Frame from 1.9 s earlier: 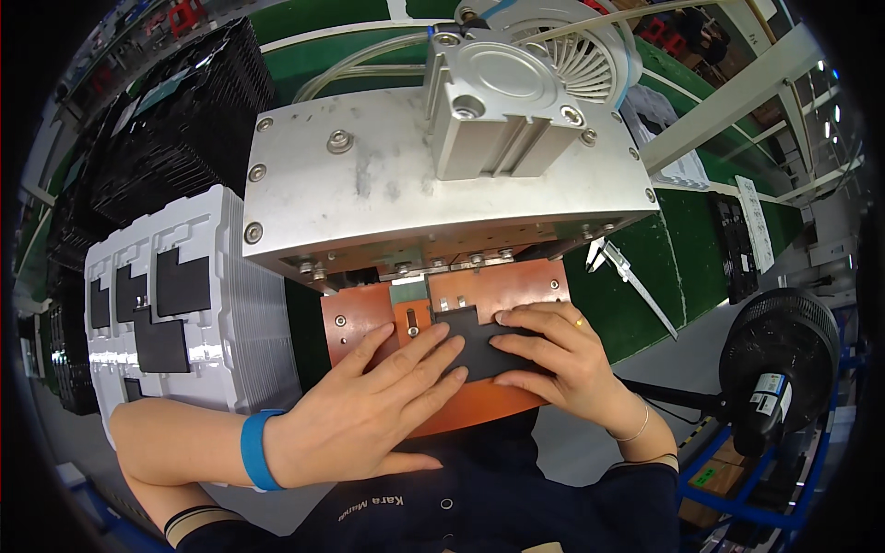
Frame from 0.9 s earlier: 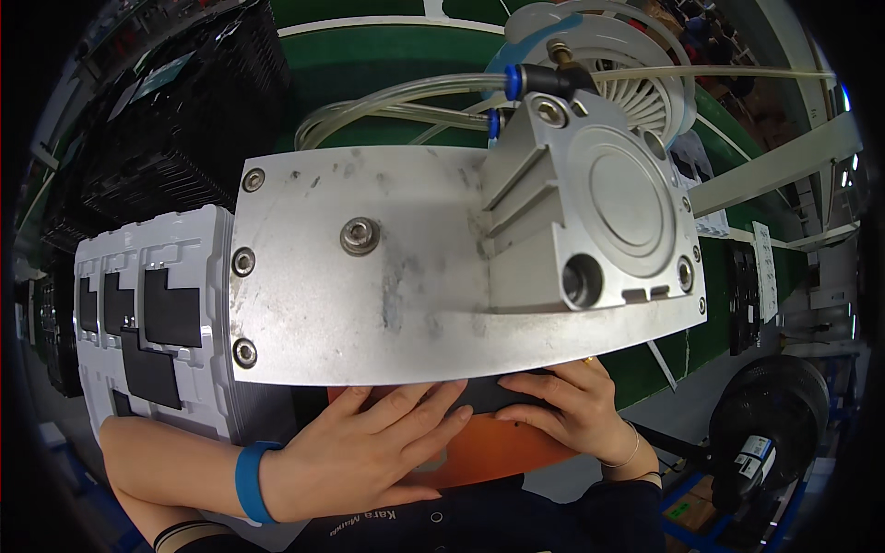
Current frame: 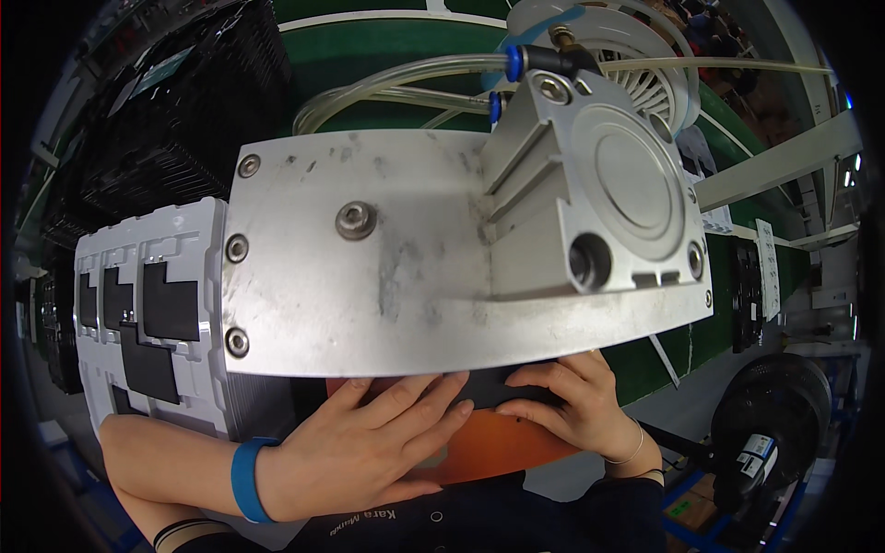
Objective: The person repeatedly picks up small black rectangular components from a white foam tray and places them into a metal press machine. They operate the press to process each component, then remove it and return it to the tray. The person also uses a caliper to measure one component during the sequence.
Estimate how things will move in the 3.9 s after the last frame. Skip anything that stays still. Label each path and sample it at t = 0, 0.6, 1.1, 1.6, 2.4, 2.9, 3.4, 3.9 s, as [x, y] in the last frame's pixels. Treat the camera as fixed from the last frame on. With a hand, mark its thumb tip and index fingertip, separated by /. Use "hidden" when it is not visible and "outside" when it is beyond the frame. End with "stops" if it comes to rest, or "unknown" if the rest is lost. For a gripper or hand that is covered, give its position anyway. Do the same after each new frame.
black L-shaped component: [491, 387] [509, 376] [89, 369] [113, 378] [98, 396] stops
black L-shaped component: [148, 368] [148, 368] [148, 368] [143, 364] [486, 399] stops
left hand: [437, 492]/[459, 412] [443, 474]/[461, 405] [75, 384]/[63, 346] [118, 398]/[105, 378] [409, 492]/[457, 439] [427, 495]/[462, 430] stops
right hand: [501, 412]/[514, 380] [522, 402]/[540, 376] [241, 422]/[202, 362] [187, 379]/[159, 351] [496, 389]/[494, 359] [494, 378]/[477, 347] [513, 371]/[491, 350] [501, 384]/[481, 358]

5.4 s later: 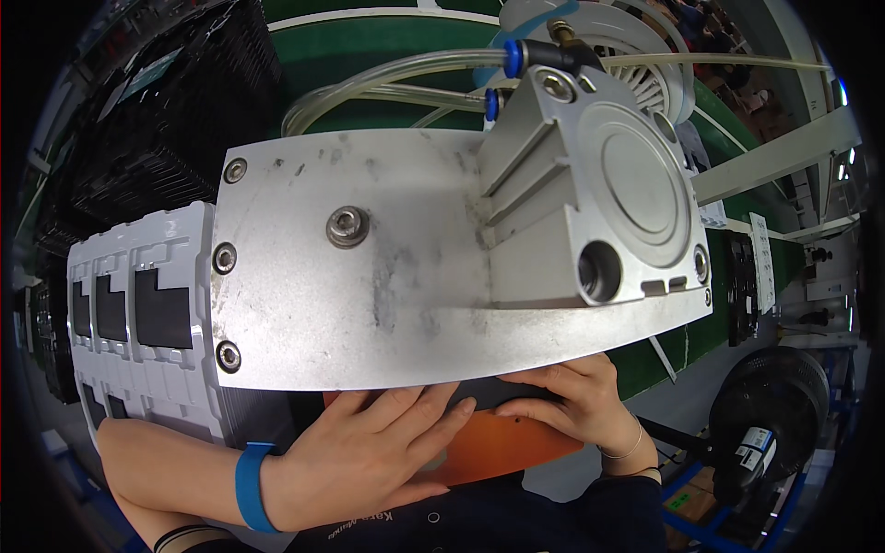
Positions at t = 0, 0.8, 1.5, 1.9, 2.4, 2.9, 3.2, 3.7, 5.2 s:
black L-shaped component: [91, 405] [91, 405] [91, 405] [91, 405] [91, 405] [87, 403] [79, 437] [96, 452] [93, 425]
black L-shaped component: [487, 391] [480, 365] [429, 454] [198, 423] [190, 430] [200, 414] [181, 445] [61, 346] [68, 342]
white compartment tray: [138, 353] [138, 353] [138, 353] [138, 353] [142, 357] [131, 352] [124, 321] [68, 378] [80, 367]
black L-shaped component: hidden hidden hidden hidden hidden hidden hidden [143, 359] [198, 258]
left hand: [439, 495]/[461, 414] [439, 484]/[465, 404] [387, 502]/[371, 460] [173, 425]/[166, 404] [92, 347]/[92, 350] [63, 297]/[85, 299] [40, 344]/[51, 328] [78, 449]/[80, 432] [119, 247]/[115, 248]
right hand: [500, 414]/[504, 373] [502, 404]/[508, 374] [449, 483]/[471, 439] [313, 501]/[257, 484] [290, 488]/[234, 483] [292, 495]/[246, 494] [291, 489]/[251, 490] [288, 481]/[252, 481] [201, 289]/[222, 224]

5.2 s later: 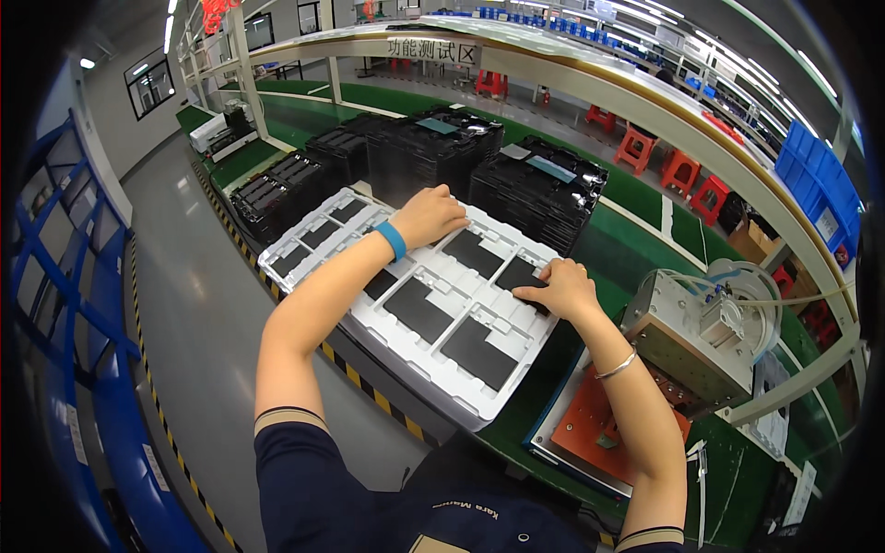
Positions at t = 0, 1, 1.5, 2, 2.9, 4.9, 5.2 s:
black L-shaped component: [523, 281] [629, 434] [624, 439] [628, 439] [632, 423] [418, 232] [423, 229]
black L-shaped component: [470, 275] [470, 275] [470, 275] [470, 275] [470, 275] [542, 305] [650, 440]
left hand: [463, 225]/[452, 221] [566, 463]/[599, 432] [556, 491]/[605, 451] [560, 490]/[607, 449] [579, 478]/[616, 438] [406, 228]/[415, 210] [535, 298]/[563, 261]
right hand: [511, 295]/[542, 278] [631, 438]/[640, 425] [630, 437]/[636, 411] [631, 444]/[644, 415] [629, 451]/[645, 431] [561, 333]/[573, 316] [653, 456]/[662, 434]

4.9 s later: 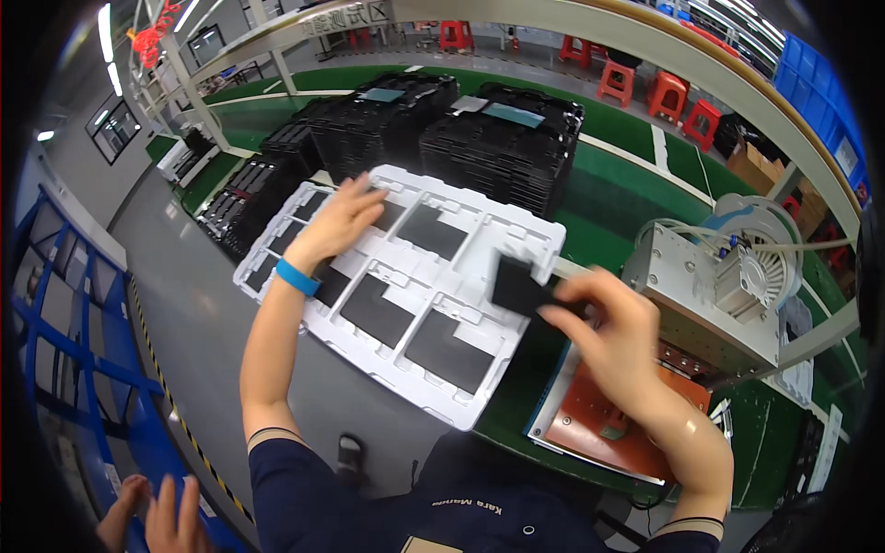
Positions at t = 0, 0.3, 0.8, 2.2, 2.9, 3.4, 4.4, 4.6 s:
black L-shaped component: [521, 289] [670, 424] [649, 416] [649, 410] [650, 421] [661, 395] [652, 412] [658, 399]
left hand: [370, 215]/[378, 192] [506, 286]/[538, 234] [575, 487]/[630, 440] [572, 480]/[630, 439] [569, 487]/[625, 442] [592, 470]/[637, 413] [588, 473]/[633, 422] [595, 467]/[638, 419]
right hand: [551, 317]/[563, 296] [675, 439]/[684, 413] [649, 416]/[651, 394] [649, 413]/[653, 386] [636, 459]/[658, 428] [650, 431]/[665, 405] stops

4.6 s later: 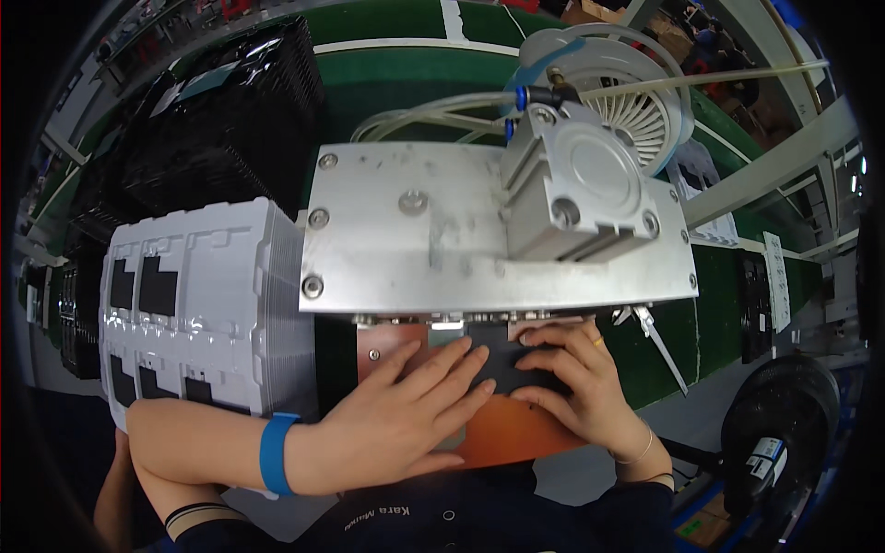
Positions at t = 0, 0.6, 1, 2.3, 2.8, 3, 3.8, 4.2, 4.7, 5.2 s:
black L-shaped component: [503, 358] [500, 411] [433, 413] [183, 267] [213, 281] stops
black L-shaped component: [158, 289] [158, 289] [158, 289] [158, 289] [158, 289] [156, 286] [195, 381] [510, 405] [493, 406] [494, 406]
black L-shaped component: [153, 384] [153, 384] [153, 384] [153, 384] [153, 384] [176, 406] [201, 365] [207, 356] [215, 343] [215, 343]
left hand: [458, 463]/[487, 390] [442, 424]/[471, 398] [358, 429]/[376, 412] [171, 262]/[178, 272] [129, 270]/[119, 293] [169, 357]/[158, 359] [223, 311]/[205, 318] [331, 366]/[304, 359] [442, 487]/[478, 425] [439, 488]/[475, 427]
right hand: [518, 395]/[524, 363] [532, 412]/[536, 424] [424, 465]/[407, 477] [319, 404]/[292, 418] [257, 348]/[251, 288] [183, 303]/[185, 258] [269, 373]/[257, 334] [523, 392]/[528, 374] [508, 386]/[490, 364] [505, 386]/[482, 357]

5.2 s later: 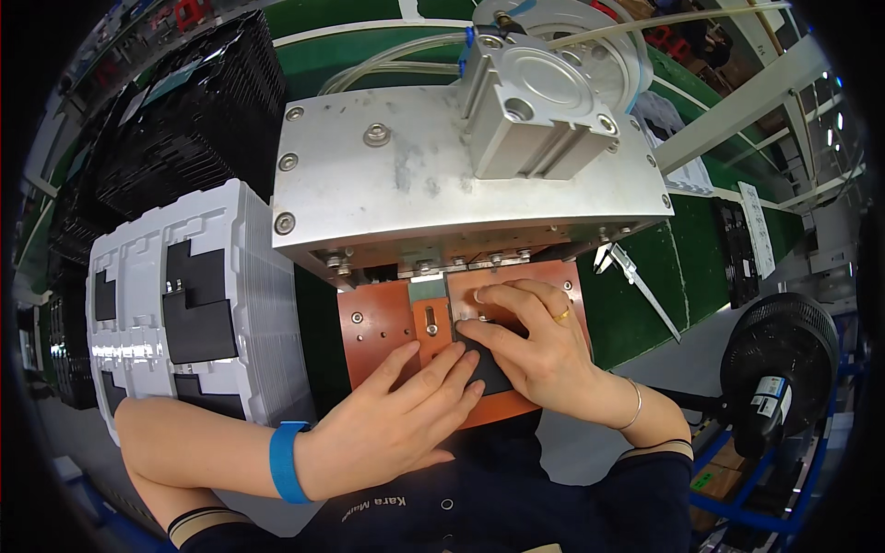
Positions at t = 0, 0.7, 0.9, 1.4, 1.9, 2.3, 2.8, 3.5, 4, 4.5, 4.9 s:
black L-shaped component: [485, 359] [483, 318] [481, 319] [487, 344] [486, 338] [488, 331] [483, 314] [494, 333] [493, 331] [482, 315] [507, 321]
left hand: [444, 457]/[470, 387] [453, 448]/[468, 359] [452, 445]/[466, 358] [446, 460]/[469, 383] [447, 453]/[471, 379] [450, 449]/[472, 367] [461, 445]/[474, 357] [458, 446]/[475, 362] [458, 445]/[474, 361] [456, 438]/[476, 357] [451, 388]/[454, 322]
right hand: [494, 341]/[466, 311] [505, 362]/[502, 326] [504, 358]/[503, 324] [508, 377]/[519, 345] [508, 377]/[524, 347] [506, 371]/[523, 339] [501, 356]/[524, 329] [503, 364]/[526, 337] [503, 363]/[527, 337] [501, 354]/[528, 333] [519, 340]/[554, 316]

